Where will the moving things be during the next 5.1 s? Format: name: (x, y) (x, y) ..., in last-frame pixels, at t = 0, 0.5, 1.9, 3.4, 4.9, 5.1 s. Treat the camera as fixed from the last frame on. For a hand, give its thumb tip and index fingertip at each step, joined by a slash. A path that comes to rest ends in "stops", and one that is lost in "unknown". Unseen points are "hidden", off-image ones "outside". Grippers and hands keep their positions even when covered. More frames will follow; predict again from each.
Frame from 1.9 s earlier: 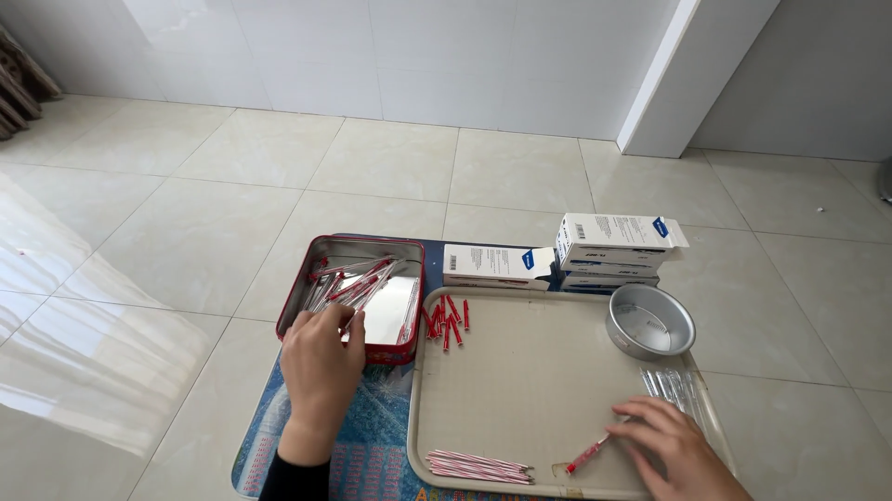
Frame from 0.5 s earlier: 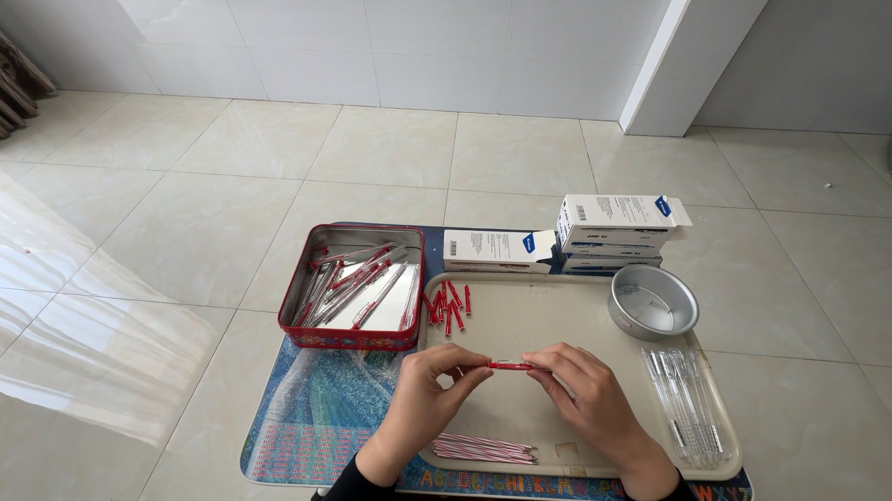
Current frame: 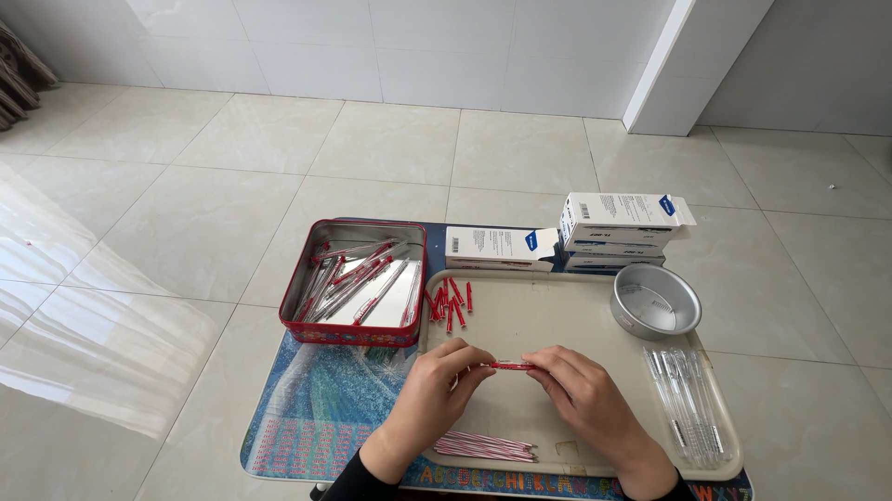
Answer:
clear pen barrel: (538, 366) (536, 367) (559, 351) (713, 379) hidden hidden
left hand: (490, 366)/(493, 368) (491, 363)/(480, 381) (485, 395)/(493, 392) (468, 400)/(474, 391) (450, 322)/(455, 318) (524, 362)/(510, 366)
right hand: (530, 375)/(522, 360) (527, 374)/(520, 357) (576, 372)/(539, 357) (715, 380)/(716, 380) (546, 346)/(547, 324) (527, 367)/(523, 355)

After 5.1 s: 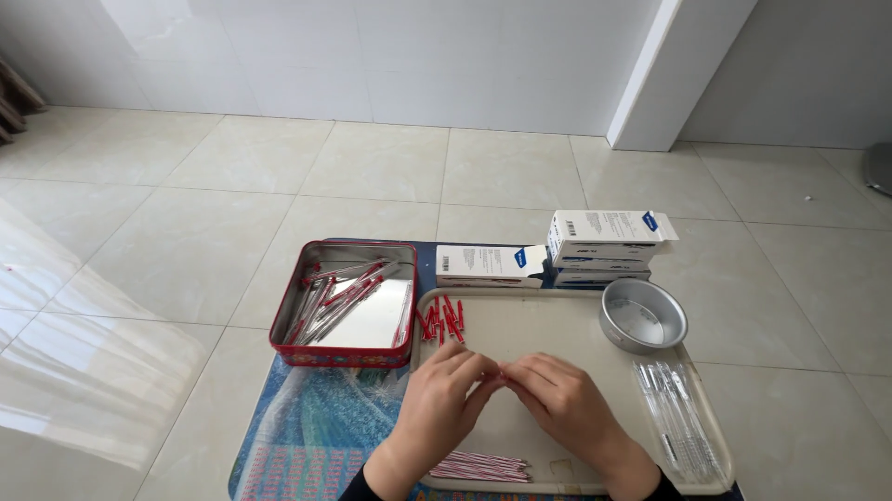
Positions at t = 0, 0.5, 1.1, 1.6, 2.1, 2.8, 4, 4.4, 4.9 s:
clear pen barrel: (502, 373) (527, 371) (531, 375) (532, 369) (526, 362) (533, 358) (470, 401) (639, 310) (704, 364)
red-and-white striped pen refill: hidden hidden hidden hidden hidden (483, 381) (428, 348) (472, 414) (478, 427)
left hand: (502, 377)/(489, 381) (478, 373)/(481, 365) (483, 375)/(481, 373) (471, 358)/(462, 379) (444, 334)/(433, 346) (469, 395)/(476, 392) (426, 368)/(430, 371) (469, 415)/(474, 411) (472, 425)/(477, 430)
right hand: (506, 382)/(502, 369) (514, 379)/(502, 351) (512, 382)/(505, 373) (509, 374)/(504, 361) (519, 368)/(514, 359) (544, 358)/(517, 363) (474, 415)/(483, 411) (642, 327)/(659, 329) (709, 370)/(701, 378)

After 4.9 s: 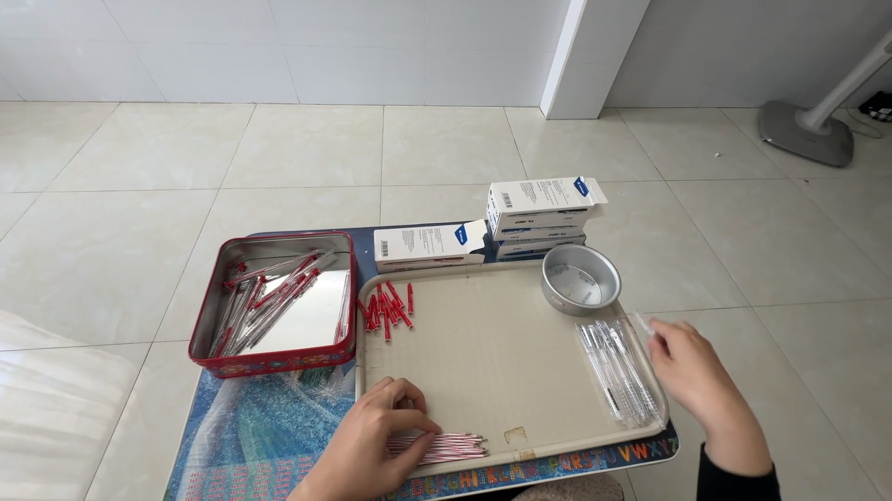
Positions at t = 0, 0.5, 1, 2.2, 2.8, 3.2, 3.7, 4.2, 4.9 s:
clear pen barrel: (649, 333) (643, 357) hidden hidden hidden hidden hidden hidden hidden
red pen cap: hidden hidden hidden (465, 363) (463, 369) (466, 368) (432, 361) hidden hidden
left hand: (433, 435)/(439, 438) (444, 432)/(442, 433) (286, 300)/(295, 293) (442, 364)/(441, 361) (447, 374)/(448, 369) (451, 374)/(441, 383) (407, 359)/(398, 388) (404, 343)/(393, 325) (424, 406)/(436, 411)
right hand: (654, 339)/(647, 346) (639, 352)/(641, 355) (541, 352)/(547, 324) (481, 371)/(472, 354) (480, 375)/(474, 362) (480, 375)/(474, 367) (485, 367)/(480, 359) (478, 371)/(472, 366) (499, 352)/(487, 359)

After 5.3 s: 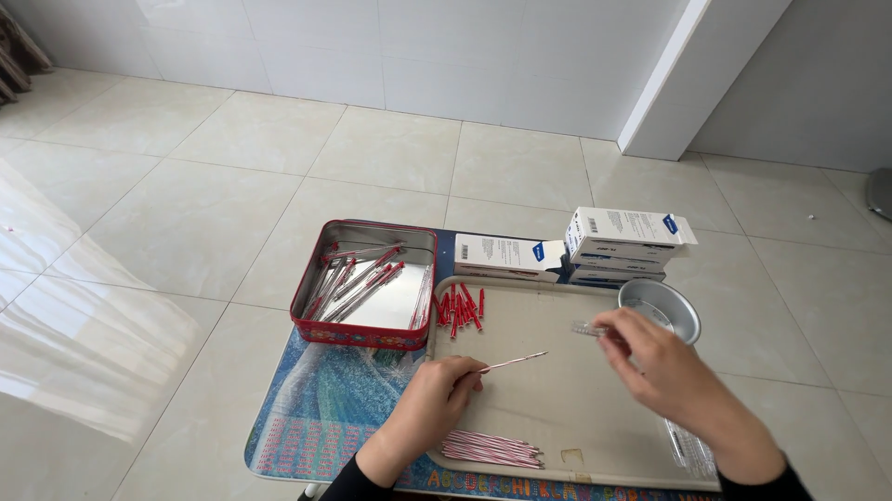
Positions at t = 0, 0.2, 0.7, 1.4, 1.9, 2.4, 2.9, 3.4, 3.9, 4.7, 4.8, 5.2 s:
clear pen barrel: (599, 331) (574, 365) (678, 318) (713, 381) (706, 382) hidden hidden hidden hidden hidden hidden hidden
clear pen barrel: hidden hidden hidden hidden hidden hidden hidden hidden (367, 255) (528, 354) (531, 359) (548, 352)
red-and-white striped pen refill: (507, 363) (514, 365) (505, 363) (506, 402) (502, 403) hidden hidden hidden hidden hidden hidden hidden
red pen cap: hidden hidden hidden hidden hidden hidden hidden hidden hidden (500, 348) (505, 354) (520, 349)
pile of red pen caps: (459, 308) (459, 308) (459, 308) (459, 308) (459, 308) (462, 292) (455, 286) (455, 292) (465, 296) stops
left hand: (474, 375)/(488, 377) (476, 376)/(492, 380) (474, 369)/(486, 362) (477, 395)/(495, 386) (475, 397)/(475, 402) (476, 328)/(462, 289) (455, 321)/(483, 288) (471, 322)/(481, 298) (371, 284)/(382, 282) (536, 358)/(514, 356) (539, 362)/(521, 356) (504, 351)/(505, 343)
right hand: (603, 349)/(592, 332) (546, 378)/(541, 350) (653, 322)/(673, 315) (708, 386)/(713, 381) (707, 373)/(708, 378) (509, 313)/(505, 295) (482, 312)/(474, 280) (483, 320)/(475, 281) (521, 309)/(523, 285) (530, 365)/(529, 342) (531, 367)/(523, 345) (534, 361)/(531, 338)

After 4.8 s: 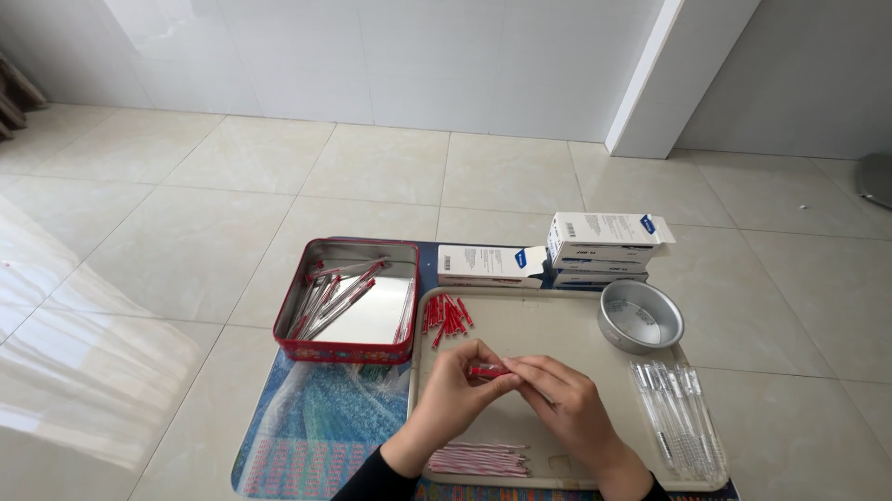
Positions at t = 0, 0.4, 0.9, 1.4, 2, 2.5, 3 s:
clear pen barrel: (513, 376) (529, 368) (532, 371) (532, 372) (535, 376) (532, 366) (526, 365)
left hand: (521, 378)/(502, 373) (485, 369)/(486, 361) (486, 372)/(492, 358) (487, 372)/(493, 359) (489, 371)/(491, 371) (478, 355)/(479, 369) (442, 331)/(445, 330)

